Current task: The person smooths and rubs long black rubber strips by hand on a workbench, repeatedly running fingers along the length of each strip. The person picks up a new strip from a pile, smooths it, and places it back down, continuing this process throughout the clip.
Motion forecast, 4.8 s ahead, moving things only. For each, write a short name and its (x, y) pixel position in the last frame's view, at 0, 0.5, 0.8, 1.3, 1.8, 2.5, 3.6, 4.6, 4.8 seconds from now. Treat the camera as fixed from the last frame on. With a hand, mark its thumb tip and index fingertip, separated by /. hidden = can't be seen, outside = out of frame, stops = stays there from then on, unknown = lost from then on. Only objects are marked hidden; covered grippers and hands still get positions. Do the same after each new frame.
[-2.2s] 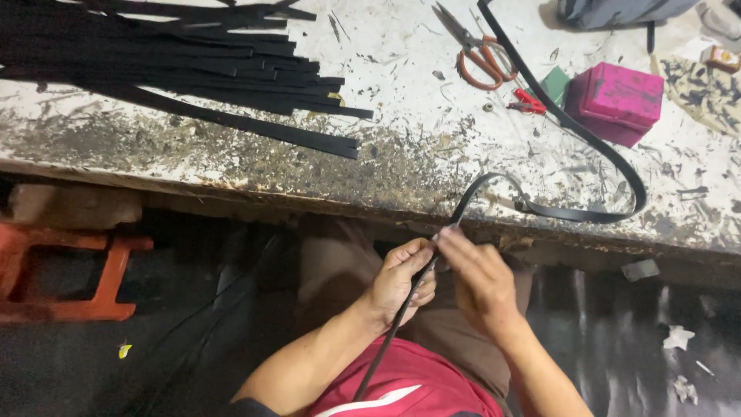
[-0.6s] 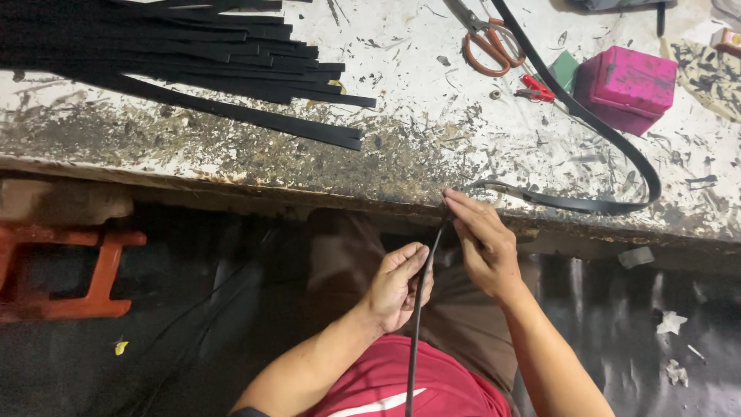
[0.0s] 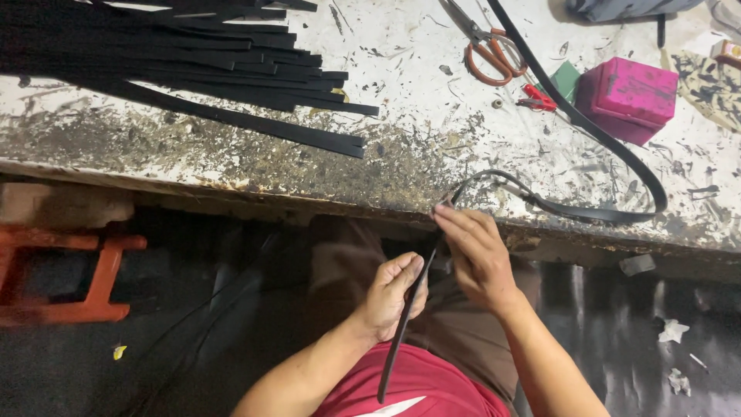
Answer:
long black rubber strip: (556, 208) (561, 205) (565, 207) (566, 204) (567, 203) (576, 202) (585, 201) stops
folded maroon sandpaper: (443, 205) (407, 284) (418, 275) (412, 285) (458, 219) (433, 213) (444, 238) (447, 225) (451, 221)
left hand: (421, 259)/(416, 282) (420, 257)/(410, 278) (423, 261)/(412, 279) (425, 255)/(425, 276) (432, 245)/(429, 264) (412, 249)/(415, 267) (422, 251)/(415, 269) (424, 234)/(428, 251) (428, 268)/(426, 284)
right hand: (450, 236)/(437, 218) (413, 316)/(398, 300) (424, 314)/(412, 289) (424, 318)/(401, 302) (466, 245)/(454, 227) (437, 241)/(423, 222) (455, 271)/(437, 249) (430, 225)/(434, 199) (437, 217)/(438, 191)

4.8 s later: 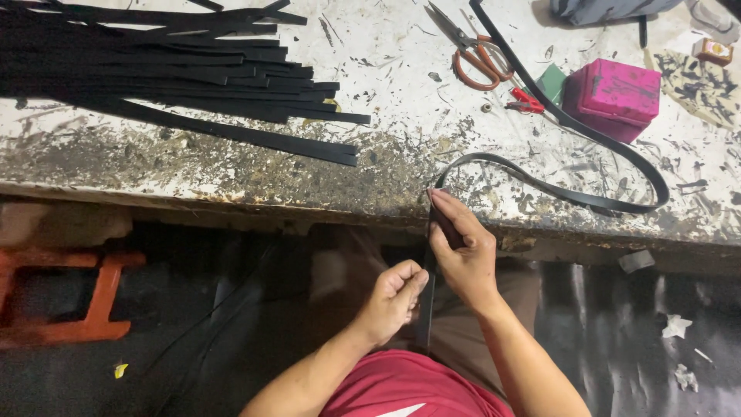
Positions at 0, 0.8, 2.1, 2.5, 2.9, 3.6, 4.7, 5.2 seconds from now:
long black rubber strip: (579, 198) (589, 199) (585, 200) (590, 200) (589, 203) (586, 203) (587, 205) (591, 206)
folded maroon sandpaper: (446, 225) (402, 293) (405, 285) (392, 297) (412, 260) (390, 292) (409, 232) (410, 231)
left hand: (426, 273)/(425, 289) (411, 264)/(409, 286) (412, 252)/(414, 271) (411, 254)/(410, 270) (413, 261)/(414, 274) (404, 258)/(403, 277) (393, 258)/(395, 272) (396, 264)/(398, 279)
right hand: (432, 222)/(432, 196) (413, 322)/(397, 306) (426, 316)/(402, 299) (417, 313)/(396, 303) (431, 285)/(406, 278) (406, 325)/(388, 306) (412, 255)/(394, 242) (413, 255)/(396, 242)

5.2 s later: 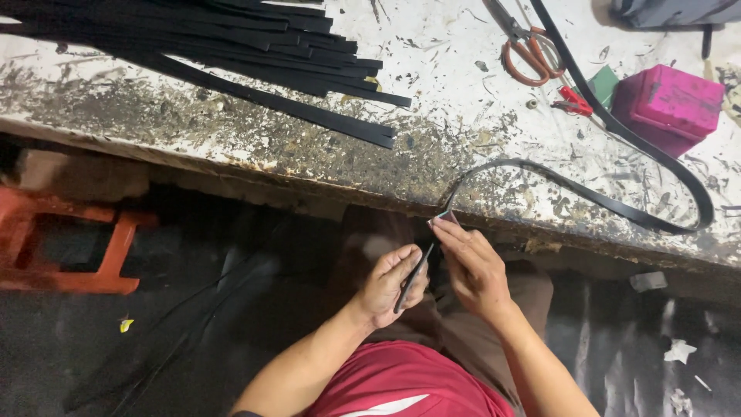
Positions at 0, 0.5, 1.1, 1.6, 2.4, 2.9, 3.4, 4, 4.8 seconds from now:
long black rubber strip: (637, 215) (628, 213) (606, 206) (602, 207) (611, 220) (612, 224) (606, 226) (608, 228) (610, 253)
folded maroon sandpaper: (445, 219) (464, 214) (443, 229) (457, 230) (508, 186) (489, 154) (481, 176) stops
left hand: (420, 252)/(421, 267) (415, 254)/(428, 267) (431, 233)/(434, 246) (433, 244)/(430, 262) (412, 250)/(406, 270) (404, 261)/(401, 278) (400, 261)/(403, 279) (401, 267)/(406, 277) (432, 273)/(437, 258)
right hand: (443, 244)/(429, 229) (456, 214)/(452, 194) (440, 256)/(431, 238) (458, 256)/(444, 239) (503, 211)/(492, 190) (487, 181)/(469, 158) (461, 228)/(451, 210) (457, 255)/(453, 246) (470, 271)/(460, 256)

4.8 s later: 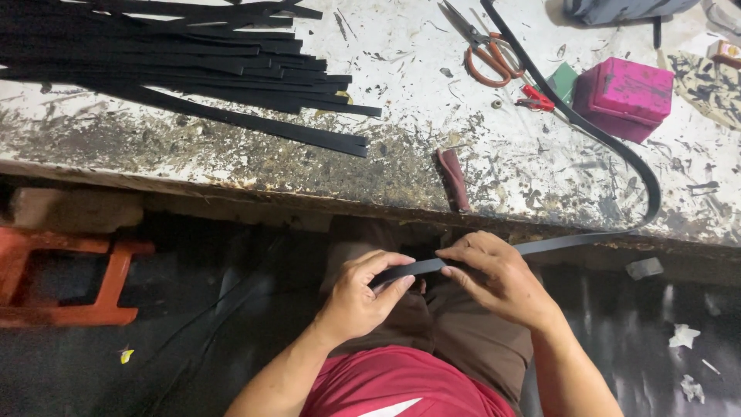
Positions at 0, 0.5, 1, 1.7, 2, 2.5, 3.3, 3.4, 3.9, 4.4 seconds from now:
long black rubber strip: (573, 241) (561, 247) (554, 248) (465, 282) (426, 292) (416, 293) (399, 287) (393, 290) (304, 315) (259, 324)
left hand: (411, 276)/(414, 261) (420, 287)/(417, 275) (419, 294)/(419, 280) (404, 298)/(403, 278) (406, 304)/(404, 289) (409, 313)/(407, 282) (375, 317)/(369, 305) (369, 327)/(360, 312) (200, 385)/(191, 369) (134, 392)/(134, 380)
right hand: (446, 270)/(436, 257) (434, 284)/(427, 267) (438, 290)/(438, 279) (459, 293)/(460, 273) (445, 299)/(446, 281) (444, 300)/(446, 286) (422, 295)/(423, 285) (404, 296)/(409, 294) (352, 305)/(370, 309) (282, 298)/(282, 293)

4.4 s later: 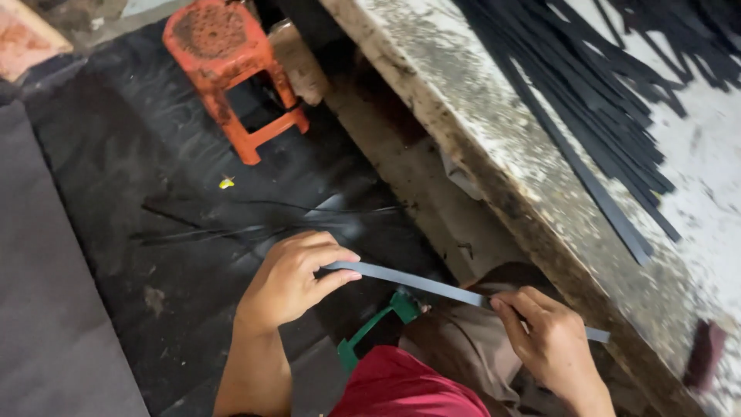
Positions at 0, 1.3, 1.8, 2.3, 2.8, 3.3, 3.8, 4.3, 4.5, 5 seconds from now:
long black rubber strip: (370, 271) (304, 217) (304, 217) hidden hidden hidden hidden hidden hidden hidden
left hand: (359, 274)/(356, 263) (360, 221)/(360, 208) (483, 207)/(522, 218) (551, 250)/(585, 265) (649, 292)/(664, 309) (668, 280)/(686, 296) (659, 282)/(673, 296) (698, 284)/(706, 300) (704, 287)/(709, 298) (697, 291)/(701, 299)
right hand: (496, 306)/(493, 300) (453, 224)/(448, 215) (626, 239)/(562, 186) (687, 388)/(657, 306) outside (715, 365)/outside outside outside outside outside

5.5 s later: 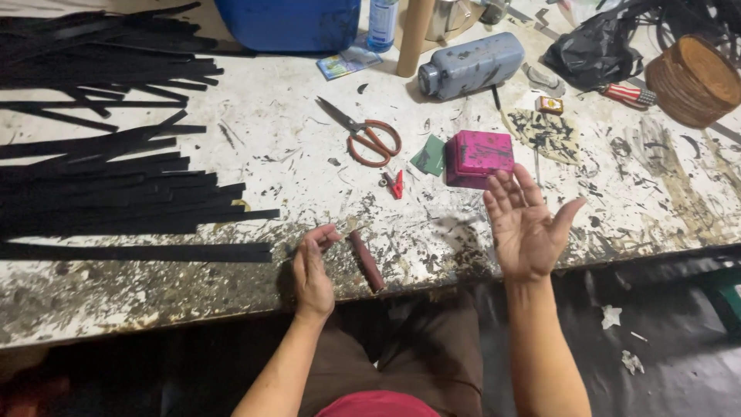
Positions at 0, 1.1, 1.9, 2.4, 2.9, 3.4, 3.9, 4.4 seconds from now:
long black rubber strip: hidden outside outside outside (10, 324) (83, 325) (97, 320) (86, 320)
left hand: (308, 239)/(333, 225) (293, 325)/(318, 280) (269, 292)/(262, 272) (252, 290)/(246, 266) (329, 348)/(330, 347) (360, 365)/(368, 359) (369, 364)/(374, 350) (371, 359)/(368, 353)
right hand: (583, 204)/(519, 166) (293, 289)/(282, 233) (305, 282)/(307, 279) (266, 271)/(272, 259) (381, 344)/(383, 341) (412, 362)/(413, 360) (419, 359)/(413, 347) (425, 351)/(412, 346)

